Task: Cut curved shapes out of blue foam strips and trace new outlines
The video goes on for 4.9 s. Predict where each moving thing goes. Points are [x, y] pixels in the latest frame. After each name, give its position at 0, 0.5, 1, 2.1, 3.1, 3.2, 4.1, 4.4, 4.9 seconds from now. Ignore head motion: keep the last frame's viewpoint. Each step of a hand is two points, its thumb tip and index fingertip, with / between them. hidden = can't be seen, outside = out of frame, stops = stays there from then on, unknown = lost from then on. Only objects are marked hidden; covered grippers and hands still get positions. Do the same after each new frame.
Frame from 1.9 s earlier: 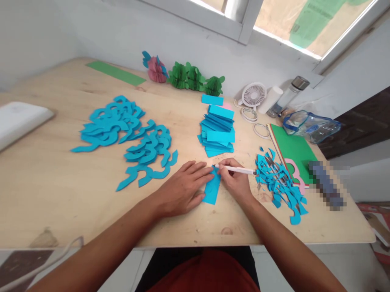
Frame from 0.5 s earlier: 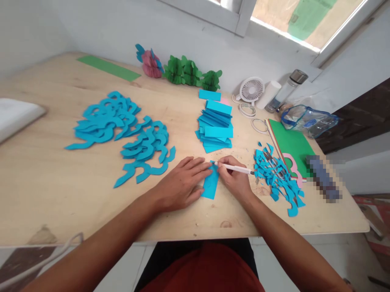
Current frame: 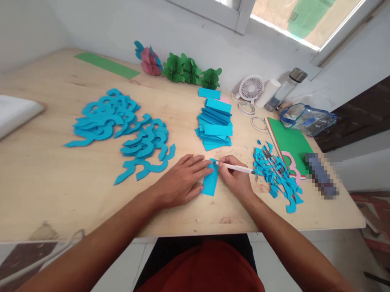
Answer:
white pen with dark end: [235, 167] [237, 170] [237, 173] [240, 180] [238, 184] [238, 184] [238, 183] [239, 184] [241, 188]
right hand: [221, 164]/[219, 167] [221, 166]/[220, 170] [222, 169]/[220, 172] [224, 176]/[222, 179] [221, 180]/[219, 184] [221, 180]/[219, 183] [222, 180]/[220, 182] [222, 181]/[220, 184] [224, 184]/[221, 186]

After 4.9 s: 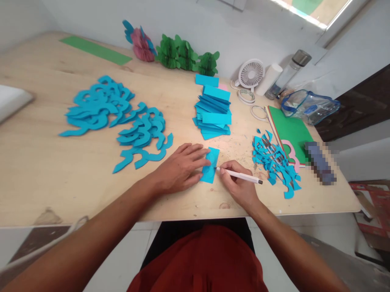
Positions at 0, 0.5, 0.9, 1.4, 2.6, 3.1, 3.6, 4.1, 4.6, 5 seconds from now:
white pen with dark end: [239, 175] [243, 177] [234, 187] [229, 189] [229, 192] [233, 192] [237, 190] stops
right hand: [223, 171]/[220, 173] [225, 172]/[223, 174] [214, 183]/[211, 185] [209, 184]/[206, 186] [211, 186]/[207, 187] [215, 186]/[211, 187] [219, 184]/[215, 185] stops

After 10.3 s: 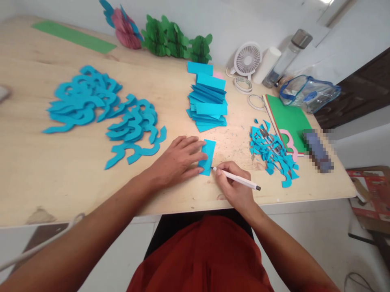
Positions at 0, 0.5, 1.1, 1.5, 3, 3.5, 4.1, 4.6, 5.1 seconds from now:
white pen with dark end: [236, 178] [236, 180] [242, 180] [229, 186] [234, 183] [235, 186] [225, 194] [225, 195] [234, 172]
right hand: [220, 173]/[216, 174] [219, 174]/[215, 175] [222, 171]/[216, 169] [215, 174]/[207, 162] [217, 177]/[213, 177] [220, 175]/[213, 168] [213, 176]/[206, 165] [213, 176]/[205, 166] [215, 166]/[209, 162]

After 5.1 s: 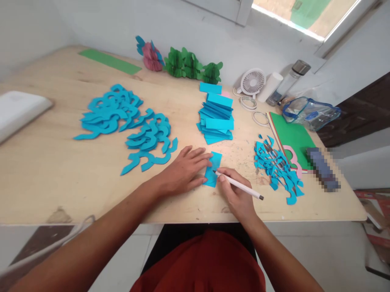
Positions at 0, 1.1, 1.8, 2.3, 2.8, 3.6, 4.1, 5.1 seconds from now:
white pen with dark end: [239, 185] [229, 181] [229, 182] [229, 183] [232, 185] [234, 186] stops
right hand: [222, 178]/[216, 174] [215, 175]/[211, 175] [216, 176]/[211, 175] [215, 176]/[211, 175] [218, 177]/[214, 177] [219, 178]/[216, 179] [219, 178]/[216, 180] [217, 181]/[215, 183]

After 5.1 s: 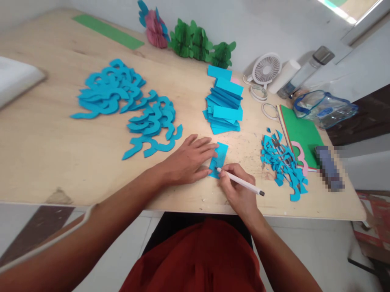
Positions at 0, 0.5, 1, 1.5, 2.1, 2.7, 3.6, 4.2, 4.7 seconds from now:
white pen with dark end: [241, 182] [236, 180] [245, 176] [241, 176] [243, 174] [242, 167] [242, 165] [248, 171] [234, 185]
right hand: [224, 173]/[220, 175] [218, 173]/[215, 175] [227, 169]/[225, 171] [224, 171]/[221, 173] [225, 170]/[223, 172] [224, 167]/[222, 170] [225, 165]/[223, 167] [229, 164]/[224, 162] [222, 172]/[216, 164]

